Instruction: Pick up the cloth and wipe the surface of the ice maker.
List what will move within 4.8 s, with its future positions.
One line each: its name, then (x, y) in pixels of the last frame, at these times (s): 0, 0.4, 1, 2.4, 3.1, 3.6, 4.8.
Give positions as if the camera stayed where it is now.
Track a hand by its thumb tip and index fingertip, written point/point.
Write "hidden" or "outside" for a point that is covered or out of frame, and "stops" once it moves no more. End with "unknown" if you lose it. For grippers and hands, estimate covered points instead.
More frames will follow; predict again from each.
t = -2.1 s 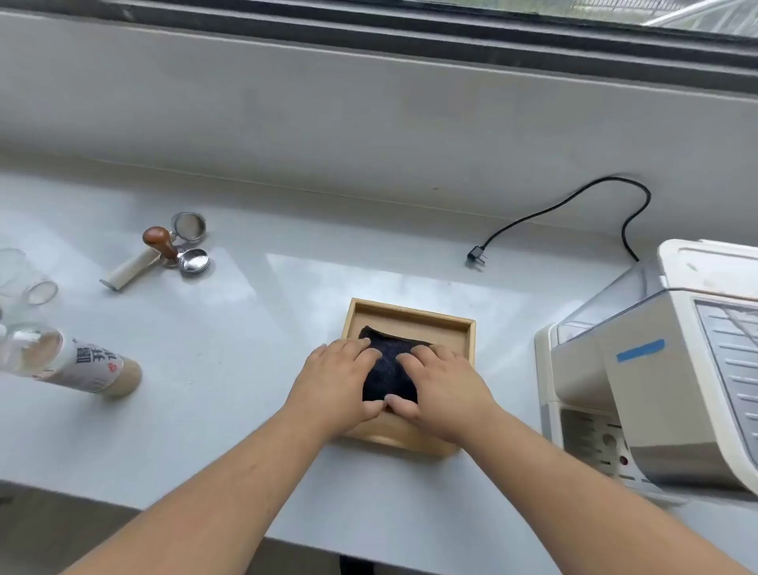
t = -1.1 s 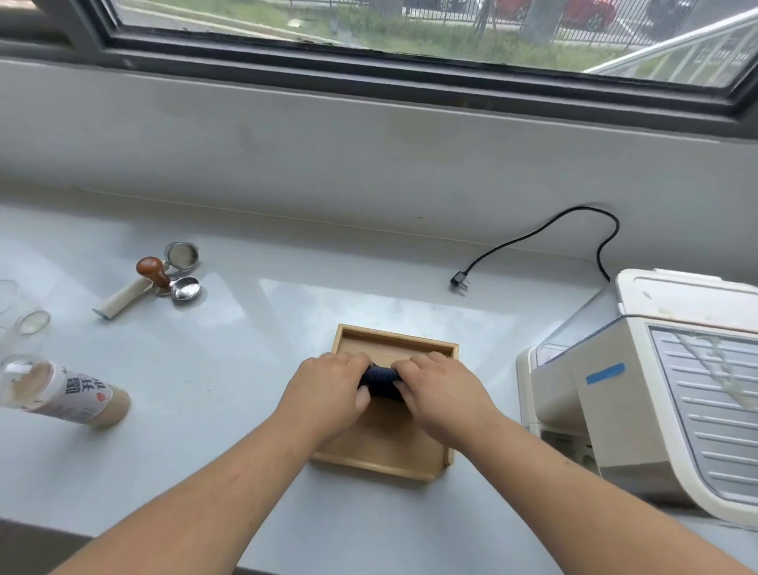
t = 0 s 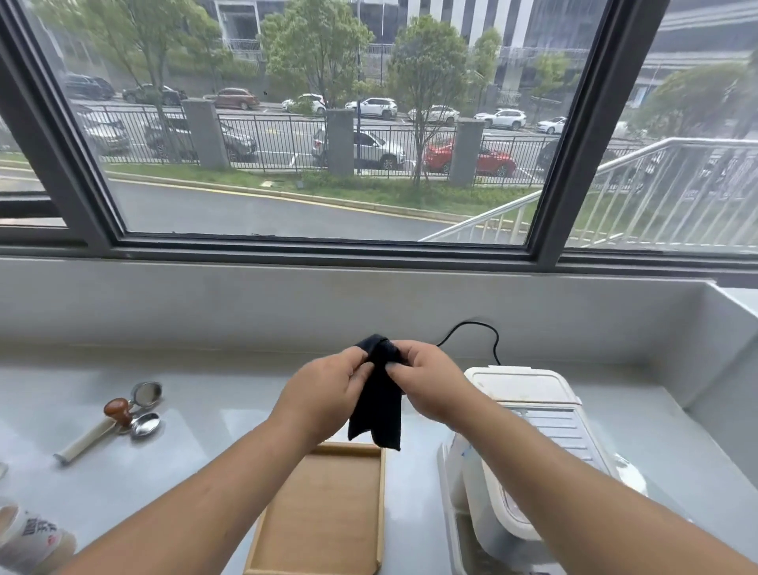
dark navy cloth: (378, 397) (434, 354) (519, 322) (492, 375) (501, 394) (511, 416) (549, 502)
left hand: (365, 363)/(356, 379) (407, 280)/(410, 289) (517, 218)/(506, 231) (551, 437)/(492, 363) (556, 451)/(489, 365) (562, 477)/(510, 383) (524, 402)/(506, 395)
right hand: (398, 371)/(374, 369) (462, 349)/(443, 322) (583, 280)/(570, 291) (508, 382)/(502, 370) (514, 405)/(502, 395) (527, 426)/(514, 421) (581, 511)/(589, 513)

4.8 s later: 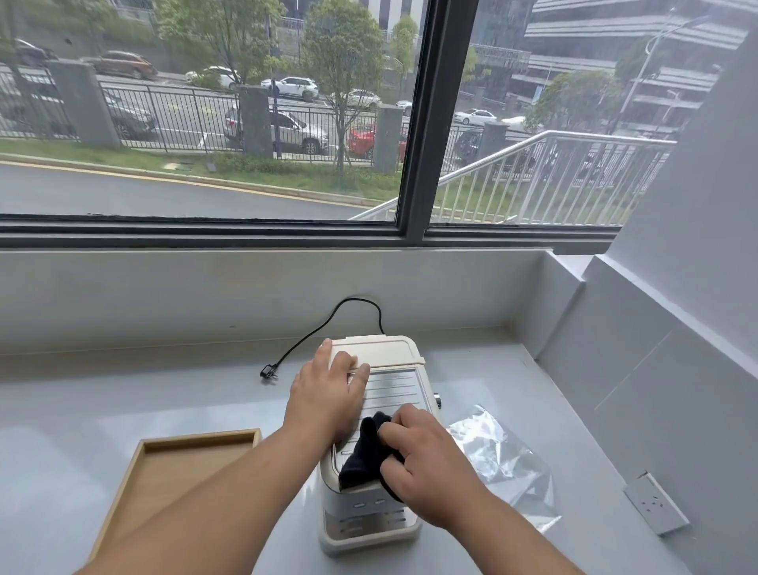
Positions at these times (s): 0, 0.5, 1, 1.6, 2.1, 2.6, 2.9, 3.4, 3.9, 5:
dark navy cloth: (366, 454) (374, 409) (362, 355) (353, 352) (363, 375) (366, 427) (373, 449) (392, 425) (397, 361) (415, 374)
left hand: (364, 367)/(355, 363) (359, 362)/(356, 365) (362, 359)/(353, 364) (386, 377)/(344, 329) (394, 406)/(368, 347) (387, 393)/(377, 351) (386, 387)/(372, 354) (389, 385)/(382, 352) stops
right hand: (393, 457)/(398, 457) (394, 409)/(392, 409) (374, 358)/(372, 353) (361, 362)/(357, 354) (365, 392)/(358, 384) (380, 434)/(376, 427) (399, 452)/(396, 446) (413, 416)/(402, 411) (414, 353)/(404, 347) (433, 379)/(421, 373)

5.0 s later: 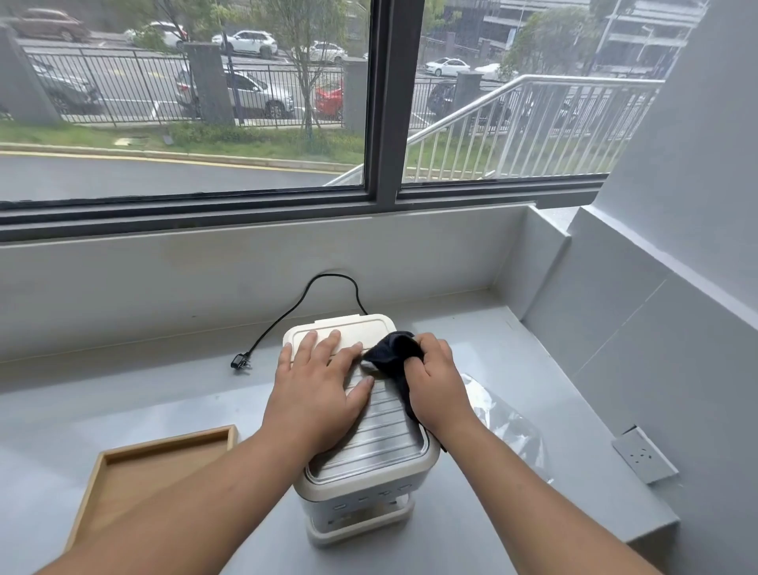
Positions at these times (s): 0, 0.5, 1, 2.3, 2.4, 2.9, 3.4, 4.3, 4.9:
dark navy cloth: (393, 358) (408, 422) (298, 486) (277, 422) (281, 420) (277, 388) (285, 407) (294, 461) (306, 536)
left hand: (367, 375)/(356, 339) (367, 375)/(356, 339) (334, 375)/(334, 361) (277, 400)/(278, 395) (277, 398)/(280, 396) (280, 373)/(270, 364) (287, 391)/(283, 387) (291, 453)/(290, 446) (297, 525)/(296, 527)
right hand: (413, 361)/(400, 356) (425, 438)/(422, 420) (317, 502)/(319, 488) (303, 433)/(285, 398) (330, 409)/(324, 369) (319, 412)/(326, 363) (317, 412)/(325, 360) (320, 413)/(327, 365) (321, 415)/(331, 363)

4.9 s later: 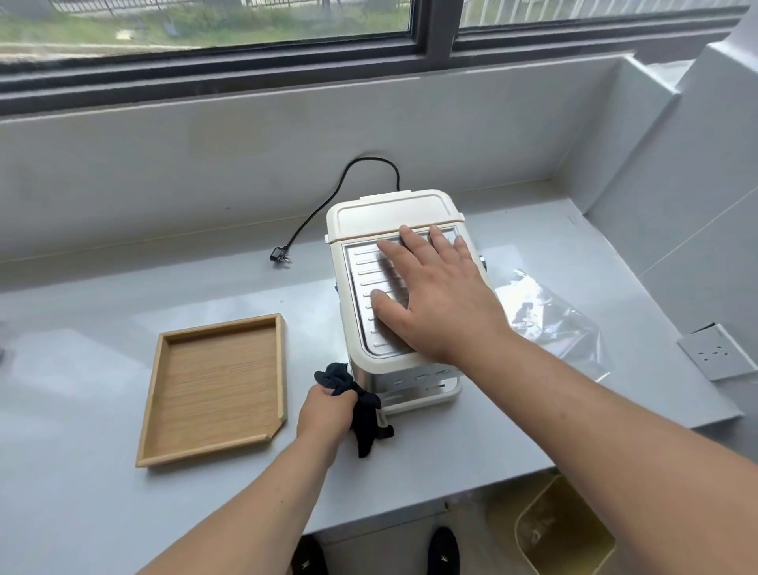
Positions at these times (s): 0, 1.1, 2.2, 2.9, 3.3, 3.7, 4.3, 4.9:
dark navy cloth: (359, 409) (471, 398) (493, 414) (495, 379) (497, 355) (495, 333) (507, 275) (532, 213)
left hand: (350, 399)/(349, 401) (444, 405)/(448, 407) (601, 347)/(594, 303) (486, 276)/(437, 221) (479, 278)/(438, 222) stops
right hand: (377, 290)/(383, 239) (453, 429)/(451, 388) (482, 403)/(468, 384) (480, 375)/(484, 367) (466, 343)/(461, 338) (467, 324)/(462, 320) (454, 264)/(454, 273) (480, 227)/(472, 213)

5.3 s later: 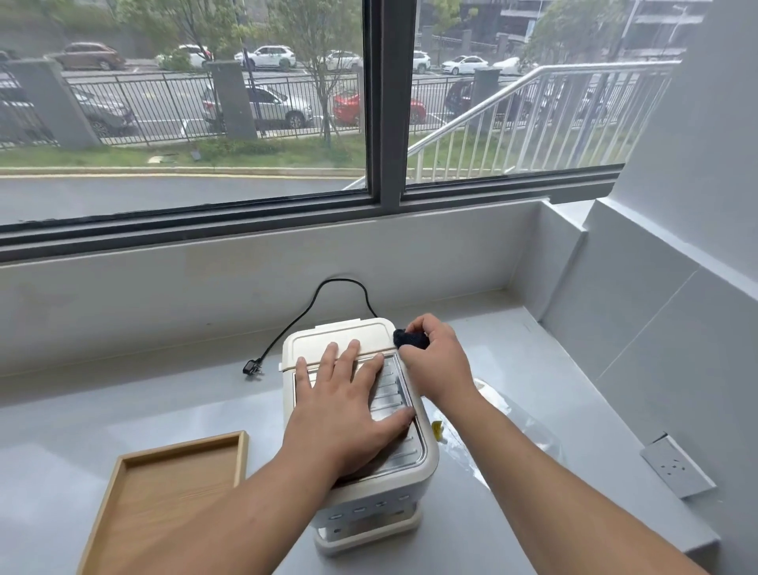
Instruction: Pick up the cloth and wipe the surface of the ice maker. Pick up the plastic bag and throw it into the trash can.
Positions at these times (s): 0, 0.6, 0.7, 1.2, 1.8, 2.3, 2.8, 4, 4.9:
dark navy cloth: (410, 341) (370, 368) (363, 370) (334, 405) (353, 389) (367, 401) stops
left hand: (409, 405)/(377, 350) (375, 398)/(351, 345) (365, 398)/(341, 346) (342, 445)/(344, 352) (343, 427)/(347, 342) (432, 438)/(430, 344) (521, 451)/(518, 368) (544, 489)/(523, 425) (526, 505)/(500, 447)
right hand: (407, 351)/(404, 338) (367, 387)/(349, 367) (357, 389)/(339, 367) (329, 426)/(309, 416) (359, 404)/(354, 363) (445, 419)/(480, 353) (522, 437)/(552, 377) (542, 469)/(561, 429) (527, 458)/(539, 423)

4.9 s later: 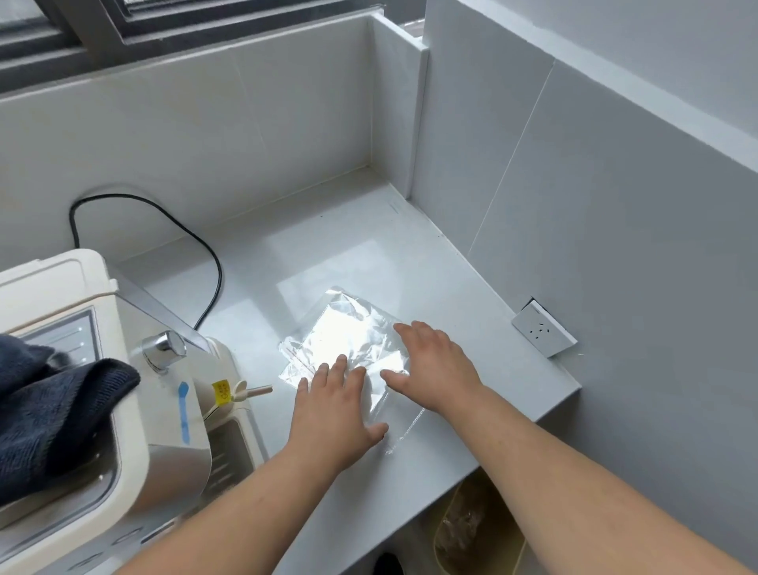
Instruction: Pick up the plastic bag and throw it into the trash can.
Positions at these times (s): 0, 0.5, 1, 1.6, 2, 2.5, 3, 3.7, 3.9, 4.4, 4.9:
clear plastic bag: (349, 356) (363, 346) (393, 355) (422, 382) (442, 402) (587, 567) outside hidden hidden hidden hidden
left hand: (387, 422)/(359, 364) (382, 425)/(362, 363) (392, 433)/(372, 357) (400, 437)/(386, 353) (418, 406)/(362, 356) (492, 407)/(484, 297) (499, 367)/(506, 380) (485, 393)/(487, 374) (487, 451)/(484, 429) outside/(615, 574) (690, 515)/outside
right hand: (385, 370)/(400, 324) (402, 368)/(416, 325) (411, 381)/(441, 328) (480, 367)/(474, 337) (517, 364)/(520, 331) (599, 404)/(562, 353) (657, 416)/(638, 332) outside/(623, 448) outside/(633, 553) outside outside

